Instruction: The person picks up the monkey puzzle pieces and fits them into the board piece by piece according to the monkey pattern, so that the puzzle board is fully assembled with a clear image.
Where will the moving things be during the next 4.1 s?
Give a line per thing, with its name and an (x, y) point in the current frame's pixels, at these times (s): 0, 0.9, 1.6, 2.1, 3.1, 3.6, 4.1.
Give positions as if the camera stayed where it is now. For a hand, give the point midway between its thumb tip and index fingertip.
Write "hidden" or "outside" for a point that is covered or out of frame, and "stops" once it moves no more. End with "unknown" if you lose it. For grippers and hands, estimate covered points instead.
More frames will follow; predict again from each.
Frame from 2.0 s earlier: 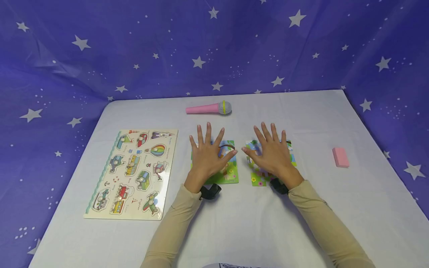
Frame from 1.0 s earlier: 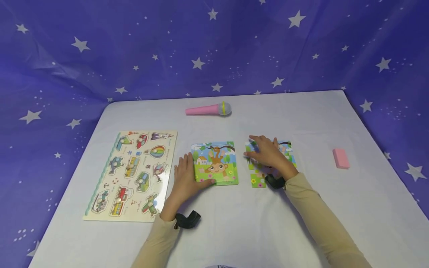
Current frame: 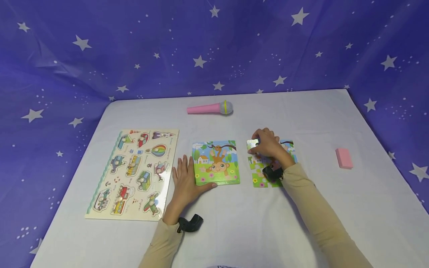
sky and cloud corner puzzle piece: (253, 145) (251, 147) (234, 149) (201, 149) stops
right hand: (250, 145) (244, 148) (228, 149) (200, 151) (197, 156) (196, 169) unknown

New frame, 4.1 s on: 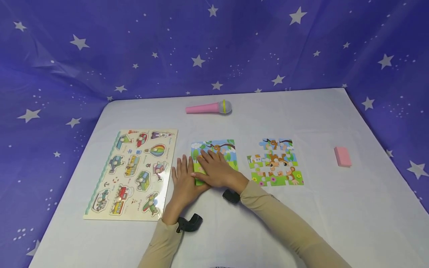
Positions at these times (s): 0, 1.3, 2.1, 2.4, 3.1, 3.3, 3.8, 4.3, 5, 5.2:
monkey tail and branch puzzle piece: (270, 144) (270, 144) (270, 144) (268, 145) (269, 144) (268, 143) (267, 144) (267, 144) (237, 146) (223, 147)

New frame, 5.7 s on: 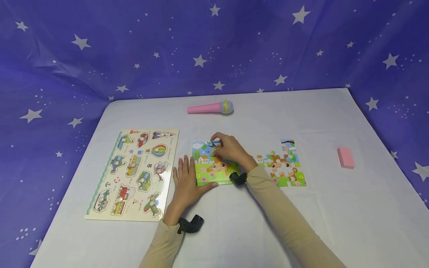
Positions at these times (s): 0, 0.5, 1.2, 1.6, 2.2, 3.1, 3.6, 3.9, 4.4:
right hand: (210, 147) (210, 149) (206, 160) (205, 160) (204, 160) (221, 154) (270, 144) (288, 142) (290, 144)

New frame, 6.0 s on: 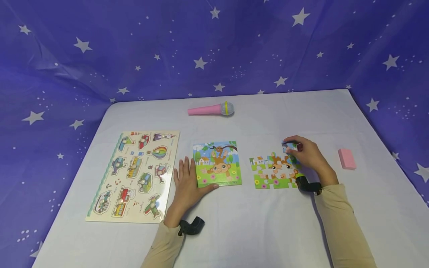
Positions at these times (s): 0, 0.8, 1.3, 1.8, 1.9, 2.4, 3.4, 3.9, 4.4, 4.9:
tree branch corner puzzle piece: (290, 148) (288, 148) (272, 149) (242, 149) (237, 149) (229, 148) stops
right hand: (286, 145) (282, 147) (266, 148) (235, 149) (231, 149) (222, 148) (224, 153) (240, 154) (259, 157) (259, 162)

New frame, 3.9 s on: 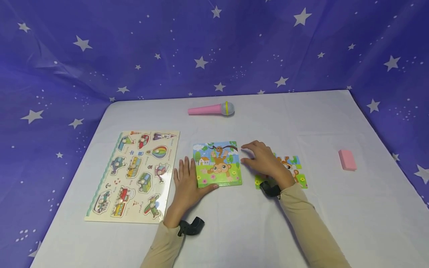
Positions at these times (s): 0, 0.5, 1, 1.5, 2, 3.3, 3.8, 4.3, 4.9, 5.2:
little house puzzle piece: (259, 164) (259, 164) (259, 164) (258, 164) (259, 163) (259, 163) (256, 163) (225, 163) (206, 163) (204, 164)
right hand: (241, 154) (259, 157) (260, 163) (260, 164) (261, 163) (256, 163) (253, 162) (223, 161) (200, 161) (201, 163)

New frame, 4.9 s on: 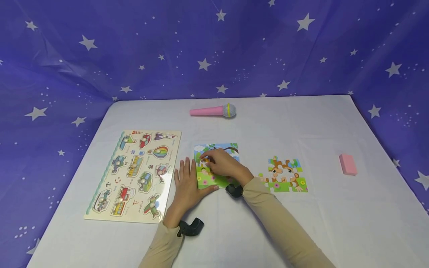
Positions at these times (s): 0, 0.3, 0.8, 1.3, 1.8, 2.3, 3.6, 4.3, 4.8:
right hand: (202, 162) (202, 164) (201, 165) (204, 174) (199, 182) (199, 183) (249, 157) (277, 153) (275, 162)

